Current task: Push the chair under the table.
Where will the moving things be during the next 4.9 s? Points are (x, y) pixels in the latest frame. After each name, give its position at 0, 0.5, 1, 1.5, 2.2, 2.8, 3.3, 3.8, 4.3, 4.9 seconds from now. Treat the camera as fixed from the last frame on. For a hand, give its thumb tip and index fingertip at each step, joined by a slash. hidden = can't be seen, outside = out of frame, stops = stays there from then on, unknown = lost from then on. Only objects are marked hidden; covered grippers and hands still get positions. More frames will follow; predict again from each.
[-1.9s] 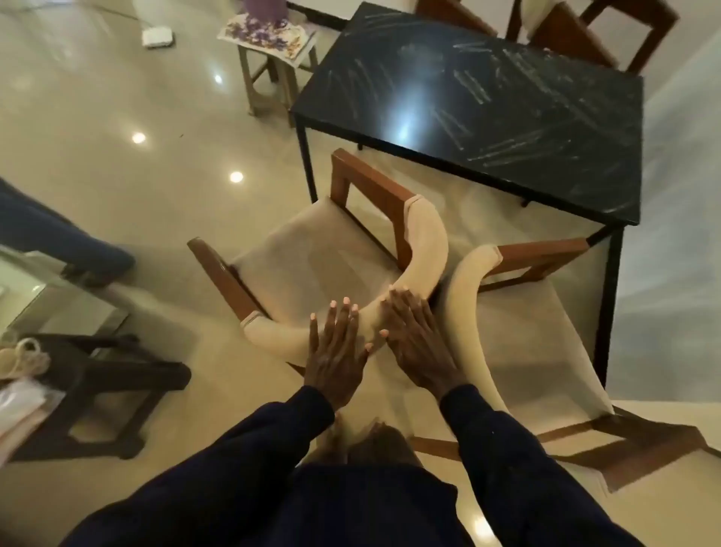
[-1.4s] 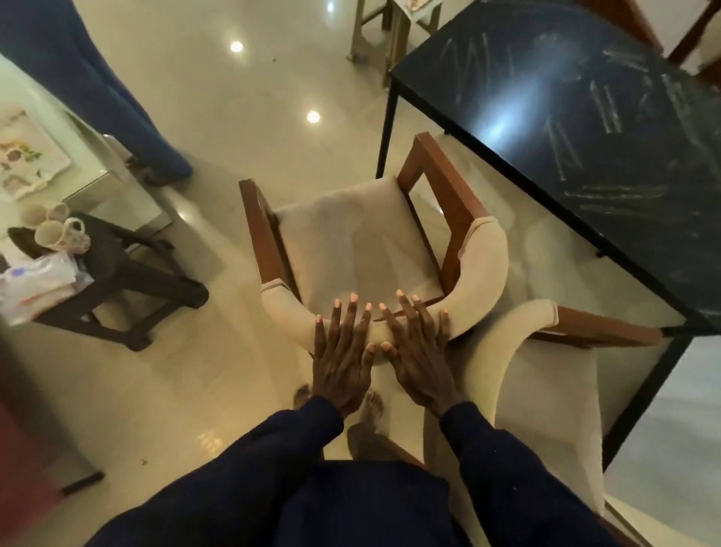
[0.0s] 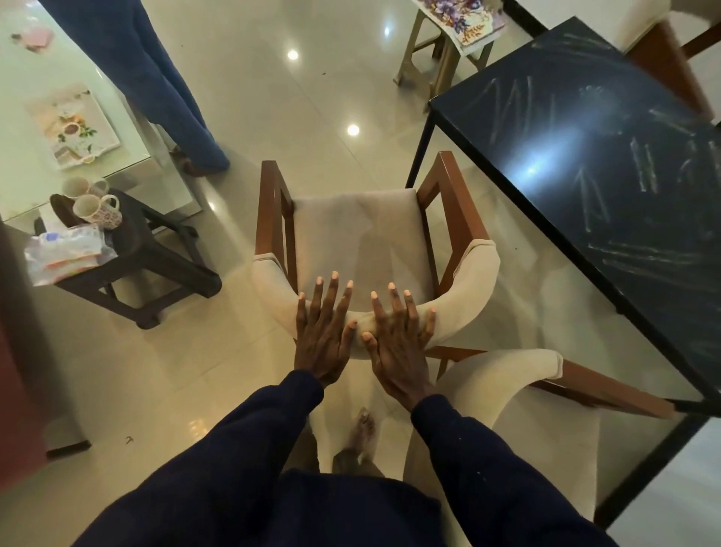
wooden armchair with beige upholstery: (530, 440) (530, 440) (530, 440) (530, 440) (542, 500) outside outside outside outside outside
left hand: (355, 322)/(346, 286) (344, 318)/(336, 281) (378, 346)/(395, 308) (427, 442)/(469, 428) (463, 486)/(505, 475) outside outside/(555, 546) outside outside outside
right hand: (365, 333)/(378, 296) (358, 326)/(371, 290) (403, 378)/(437, 352) (433, 488)/(480, 495) (448, 489)/(498, 521) outside outside outside outside outside

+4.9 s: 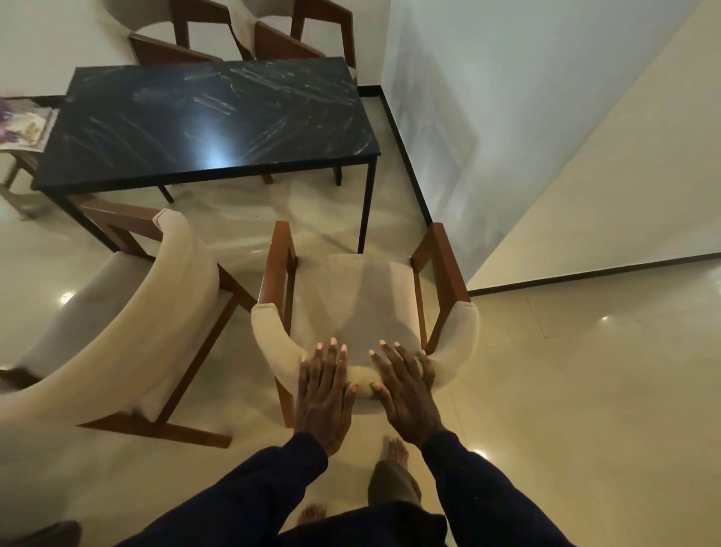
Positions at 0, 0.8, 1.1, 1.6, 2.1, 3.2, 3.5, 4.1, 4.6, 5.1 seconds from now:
wooden armchair with beige upholstery: (358, 310) (364, 260) (362, 258) (362, 262) (367, 284) (340, 272) (340, 272) (340, 270) (346, 265) (346, 265)
left hand: (349, 385)/(342, 352) (383, 298)/(371, 275) (384, 294)/(367, 272) (385, 299)/(370, 281) (408, 331)/(389, 314) (365, 307)/(350, 284) (360, 304)/(345, 281) (364, 305)/(344, 281) (299, 334)/(265, 322) (158, 365)/(116, 356)
right hand: (373, 384)/(374, 352) (404, 296)/(403, 265) (399, 295)/(397, 269) (406, 306)/(399, 284) (437, 339)/(423, 312) (392, 306)/(383, 277) (388, 302)/(381, 274) (386, 304)/(379, 272) (322, 319)/(304, 295) (189, 340)/(164, 313)

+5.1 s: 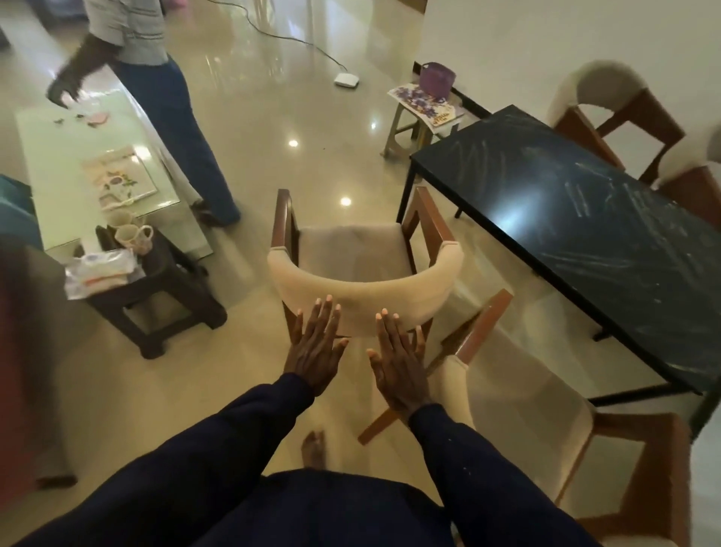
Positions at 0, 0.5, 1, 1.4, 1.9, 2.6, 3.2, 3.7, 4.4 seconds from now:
wooden armchair with beige upholstery: (358, 268) (354, 259) (358, 252) (345, 245) (331, 240) (343, 263) (351, 283) (357, 269) (355, 246)
left hand: (342, 339)/(335, 307) (349, 299)/(338, 271) (352, 285)/(342, 263) (331, 268)/(325, 249) (308, 265)/(312, 251) (295, 289)/(307, 270) (289, 298)/(305, 281) (296, 279)/(314, 263) (298, 248)/(315, 234)
right hand: (372, 350)/(381, 316) (374, 300)/(378, 272) (365, 291)/(370, 263) (343, 275)/(352, 249) (327, 266)/(337, 250) (315, 297)/(331, 281) (298, 314)/(323, 298) (301, 292)/(328, 278) (323, 264)/(345, 252)

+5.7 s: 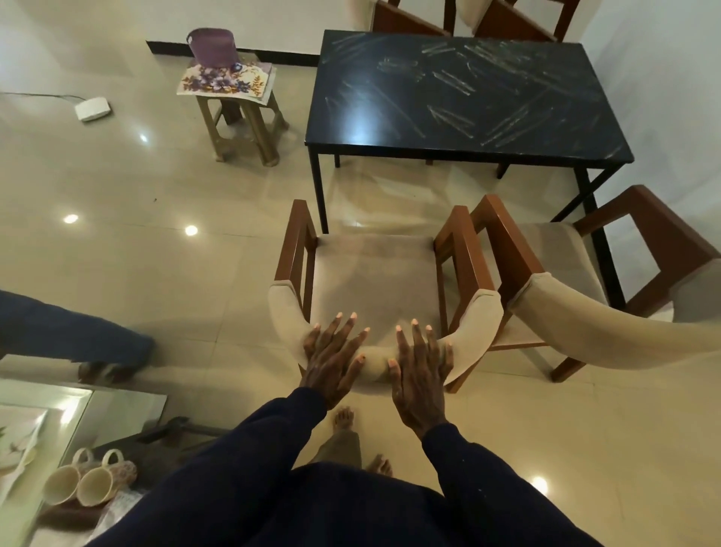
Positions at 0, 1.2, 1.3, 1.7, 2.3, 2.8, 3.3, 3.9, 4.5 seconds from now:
wooden armchair with beige upholstery: (377, 295) (368, 263) (369, 261) (368, 263) (371, 271) (364, 264) (365, 263) (366, 263) (366, 270)
left hand: (361, 354)/(363, 329) (338, 300)/(343, 277) (338, 302)/(344, 277) (332, 306)/(342, 288) (328, 310)/(341, 291) (322, 301)/(332, 279) (323, 299)/(333, 273) (326, 301)/(327, 270) (405, 322)/(401, 295)
right hand: (393, 359)/(403, 329) (367, 307)/(381, 279) (368, 307)/(382, 279) (367, 312)/(379, 291) (360, 316)/(377, 293) (350, 307)/(370, 284) (348, 305)/(367, 281) (345, 311)/(364, 284) (434, 324)/(448, 303)

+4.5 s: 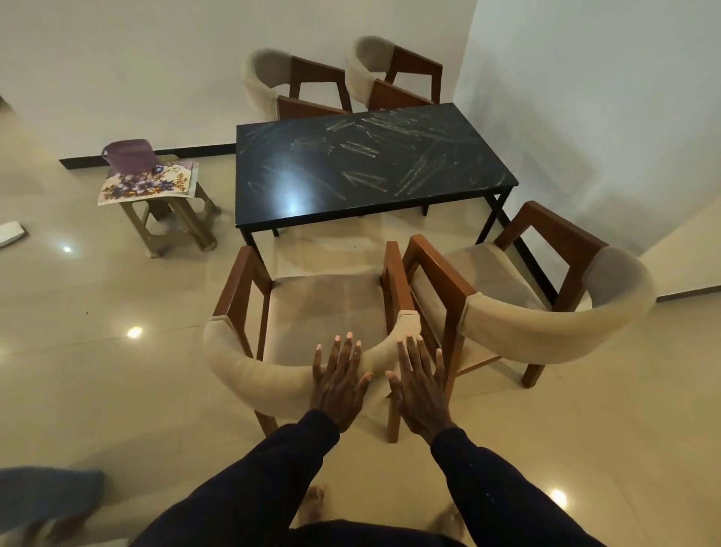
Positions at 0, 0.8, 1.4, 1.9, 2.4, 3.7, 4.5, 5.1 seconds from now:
wooden armchair with beige upholstery: (513, 299) (513, 299) (503, 288) (502, 290) (503, 290) (488, 283) (491, 285) (502, 287)
left hand: (367, 377)/(357, 351) (514, 342)/(499, 314) (569, 319)/(550, 296) (592, 317)/(570, 296) (604, 321)/(582, 303) (565, 307)/(548, 293) (556, 312)/(539, 285) (501, 331)/(478, 308)
right hand: (392, 372)/(401, 347) (543, 339)/(544, 312) (608, 312)/(602, 292) (616, 311)/(602, 286) (613, 317)/(600, 295) (582, 308)/(573, 283) (574, 312)/(570, 285) (525, 330)/(511, 303)

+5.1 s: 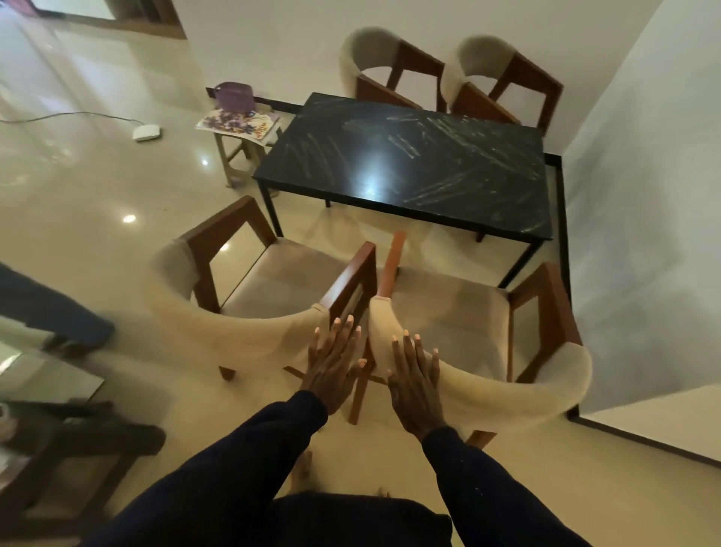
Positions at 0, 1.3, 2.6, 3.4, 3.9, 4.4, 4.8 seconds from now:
wooden armchair with beige upholstery: (276, 293) (254, 286) (286, 278) (285, 278) stops
left hand: (359, 361)/(356, 329) (177, 312)/(190, 289) (228, 305)/(239, 290) (230, 310)/(242, 294) (223, 325)/(236, 297) (264, 351)/(281, 320) (399, 402)/(409, 363)
right hand: (393, 375)/(398, 343) (191, 324)/(209, 300) (241, 311)/(259, 292) (244, 313)/(257, 292) (242, 329)/(263, 309) (300, 352)/(324, 330) (430, 406)/(451, 378)

